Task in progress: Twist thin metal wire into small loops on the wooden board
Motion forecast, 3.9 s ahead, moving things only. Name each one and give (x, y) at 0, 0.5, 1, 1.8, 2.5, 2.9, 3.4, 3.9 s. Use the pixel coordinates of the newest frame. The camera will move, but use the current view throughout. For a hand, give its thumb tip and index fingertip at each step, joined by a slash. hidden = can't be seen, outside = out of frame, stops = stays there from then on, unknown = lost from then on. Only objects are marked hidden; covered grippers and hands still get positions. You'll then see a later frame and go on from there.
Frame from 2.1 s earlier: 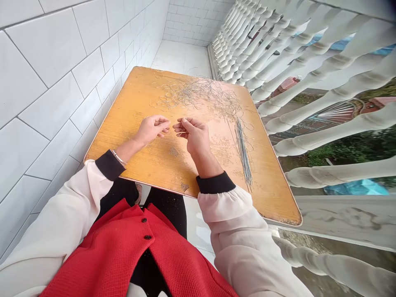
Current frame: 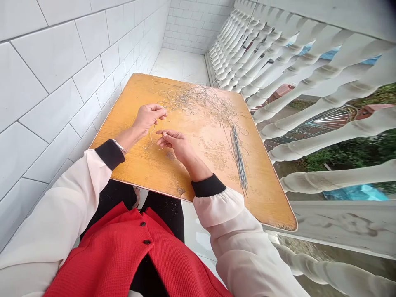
thin metal wire piece: (155, 126) (167, 129) (166, 129) (166, 129) (172, 129) (176, 133) (172, 126) (170, 126)
left hand: (165, 112)/(164, 115) (170, 120)/(167, 122) (169, 121)/(168, 123) (168, 120)/(166, 123) (174, 131)/(169, 134) (177, 141)/(174, 144) (173, 126)/(167, 131) (172, 125)/(166, 127)
right hand: (159, 132)/(156, 135) (165, 132)/(163, 135) (166, 135)/(163, 135) (163, 131)/(163, 136) (178, 121)/(174, 126) (182, 118)/(179, 125) (177, 121)/(174, 127) (171, 126)/(168, 129)

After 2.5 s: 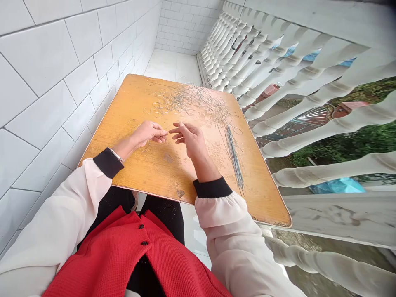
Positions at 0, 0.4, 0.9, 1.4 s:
left hand: (171, 133)/(166, 135) (174, 143)/(171, 145) (170, 127)/(164, 132) (169, 126)/(164, 129)
right hand: (175, 122)/(171, 127) (179, 120)/(176, 127) (174, 123)/(171, 129) (168, 127)/(165, 131)

